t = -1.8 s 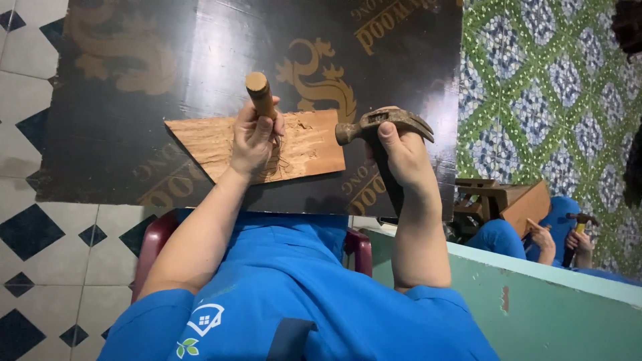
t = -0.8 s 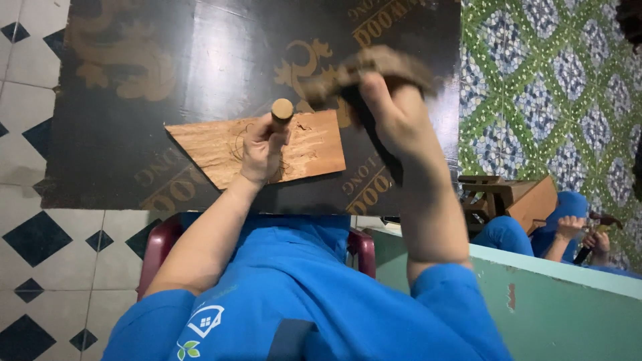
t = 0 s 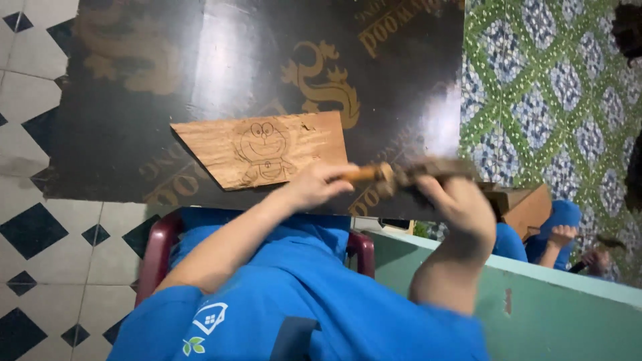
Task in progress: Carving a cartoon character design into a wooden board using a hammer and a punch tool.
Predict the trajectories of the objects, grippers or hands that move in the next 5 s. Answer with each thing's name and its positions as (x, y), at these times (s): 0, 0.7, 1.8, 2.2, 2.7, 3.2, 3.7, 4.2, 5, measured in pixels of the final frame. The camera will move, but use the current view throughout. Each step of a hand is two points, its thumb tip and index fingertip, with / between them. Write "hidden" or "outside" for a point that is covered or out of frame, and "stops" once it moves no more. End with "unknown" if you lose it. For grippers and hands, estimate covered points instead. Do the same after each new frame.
wooden-handled chisel: (353, 174) (223, 112) (242, 125) (249, 131) (257, 138) (239, 133) (252, 133) (243, 123) (241, 114)
claw hammer: (435, 186) (376, 206) (359, 196) (358, 195) (367, 152) (383, 166) (380, 171) (378, 166) (376, 161)
left hand: (353, 185)/(361, 166) (235, 116)/(238, 107) (254, 131)/(255, 114) (266, 138)/(265, 122) (274, 141)/(272, 128) (266, 145)/(260, 129) (269, 141)/(268, 125) (259, 132)/(257, 116) (257, 123)/(257, 108)
right hand: (407, 177)/(413, 190) (372, 190)/(373, 194) (341, 175)/(346, 198) (342, 178)/(346, 199) (345, 137)/(342, 133) (371, 146)/(366, 132) (358, 149)/(358, 166) (361, 152)/(358, 158) (360, 145)/(360, 150)

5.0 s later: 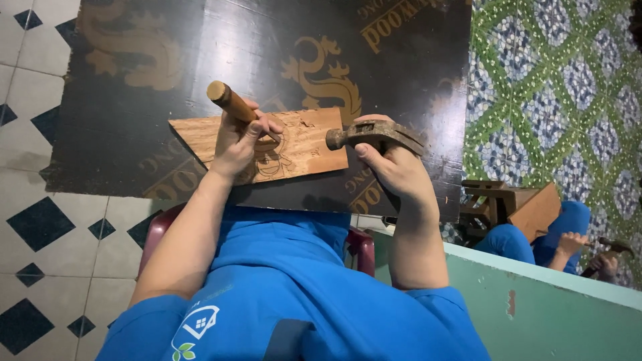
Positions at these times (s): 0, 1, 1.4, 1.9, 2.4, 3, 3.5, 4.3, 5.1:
wooden-handled chisel: (241, 110) (258, 117) (262, 117) (239, 108) (230, 118) (242, 113) (264, 112) (263, 111) (219, 104)
claw hammer: (375, 158) (332, 53) (335, 73) (420, 170) (392, 197) (383, 193) (383, 179) (349, 64) (381, 113)
left hand: (257, 119)/(257, 104) (270, 125)/(269, 111) (273, 121)/(274, 116) (265, 111)/(262, 90) (270, 115)/(258, 112) (268, 105)/(259, 110) (291, 117)/(283, 122) (286, 115)/(281, 119) (208, 85)/(226, 106)
right hand: (359, 142)/(359, 147) (233, 68)/(247, 64) (231, 77)/(252, 65) (408, 150)/(398, 154) (373, 172)/(394, 206) (370, 179)/(388, 209) (363, 166)/(360, 151) (291, 65)/(294, 25) (364, 94)/(359, 116)

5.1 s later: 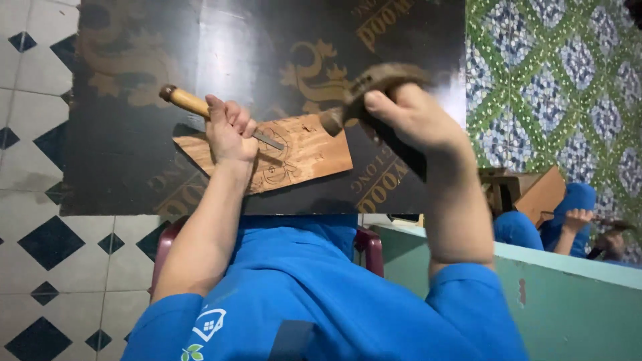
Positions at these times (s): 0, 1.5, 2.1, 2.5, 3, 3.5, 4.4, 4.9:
wooden-handled chisel: (219, 114) (267, 129) (218, 115) (238, 120) (264, 127) (268, 129) (260, 150) (213, 146)
claw hammer: (381, 115) (348, 70) (381, 120) (390, 153) (383, 162) (332, 103) (325, 123) (396, 147)
left hand: (206, 96)/(225, 116) (287, 121)/(269, 139) (205, 96)/(226, 121) (261, 112)/(255, 119) (288, 125)/(280, 134) (293, 132)/(281, 135) (284, 128)/(271, 122) (238, 132)/(231, 140)
right hand: (364, 98)/(359, 119) (237, 82)/(251, 81) (357, 106)/(353, 115) (379, 135)/(365, 126) (368, 151)/(354, 141) (275, 97)/(268, 88) (248, 129)/(267, 98) (384, 132)/(373, 109)

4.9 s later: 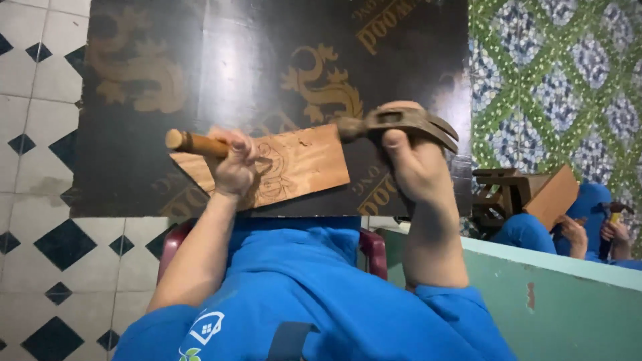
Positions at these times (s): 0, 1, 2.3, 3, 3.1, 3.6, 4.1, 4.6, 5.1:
wooden-handled chisel: (214, 148) (247, 157) hidden (290, 250) (234, 232) (215, 194) (206, 166) (229, 168) (344, 210)
claw hammer: (390, 145) (385, 173) (322, 119) (394, 199) (389, 211) (360, 208) (355, 205) (370, 209) (409, 226)
wooden board with cartoon drawing: (271, 167) (271, 167) (271, 167) (271, 167) (271, 167) (265, 167) (274, 161) (299, 167) (293, 159)
left hand: (238, 134)/(231, 142) (276, 152)/(269, 159) (293, 135)/(283, 129) (315, 238)/(299, 235) (268, 211)/(258, 206) (236, 199)/(225, 182) (231, 172)/(222, 160) (250, 176)/(243, 165) (347, 218)/(354, 208)
right hand: (377, 131)/(366, 108) (383, 153)/(368, 146) (228, 145)/(239, 146) (372, 179)/(383, 190) (366, 189)/(378, 201) (343, 202)/(349, 175) (336, 206)/(348, 177) (350, 195)/(360, 179) (397, 202)/(400, 205)

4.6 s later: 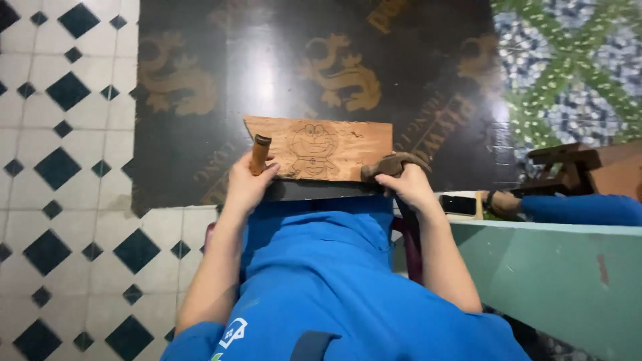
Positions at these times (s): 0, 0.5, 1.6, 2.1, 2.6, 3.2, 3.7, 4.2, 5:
wooden-handled chisel: (259, 159) (372, 192) (383, 179) (380, 181) (381, 175) (321, 116) (297, 106) (303, 110) (308, 116)
claw hammer: (401, 191) (442, 200) (454, 216) (442, 220) (455, 219) (450, 213) (440, 202) (433, 199) (363, 77)
left hand: (279, 165)/(271, 156) (376, 200)/(382, 188) (387, 191)/(383, 181) (376, 186)/(375, 185) (381, 182)/(377, 179) (346, 121)/(334, 124) (319, 100)/(312, 115) (325, 100)/(321, 117) (332, 114)/(323, 128)
right hand: (379, 178)/(388, 162) (425, 177)/(430, 180) (460, 204)/(470, 181) (438, 226)/(434, 223) (479, 209)/(449, 213) (467, 196)/(453, 180) (457, 181)/(438, 169) (442, 179)/(427, 168) (335, 97)/(338, 36)

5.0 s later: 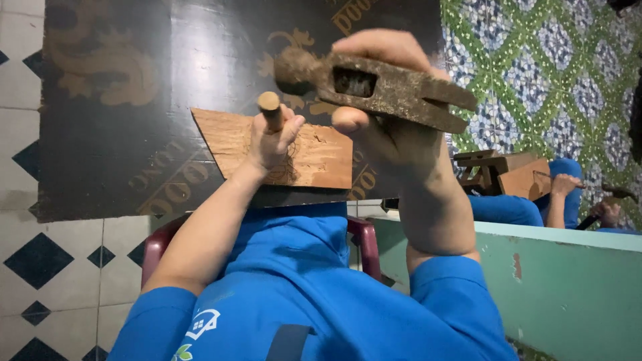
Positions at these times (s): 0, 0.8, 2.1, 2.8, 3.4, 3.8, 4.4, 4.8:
wooden-handled chisel: (274, 119) (278, 130) (239, 102) (259, 115) (273, 128) (282, 133) (291, 121) (275, 103)
claw hammer: (373, 105) (341, 65) (392, 169) (386, 168) (385, 167) (389, 134) (388, 82) (392, 81)
left hand: (301, 119)/(290, 133) (303, 123)/(287, 137) (261, 87)/(254, 106) (288, 109)/(279, 126) (298, 117)/(286, 136) (306, 123)/(294, 139) (308, 115)/(288, 138) (296, 114)/(282, 126)
right hand: (345, 125)/(344, 53) (256, 76)/(269, 54) (388, 158)/(382, 159) (382, 153)/(378, 169) (379, 155)/(376, 167) (365, 129)/(356, 115) (291, 64)/(298, 73) (322, 71)/(346, 97)

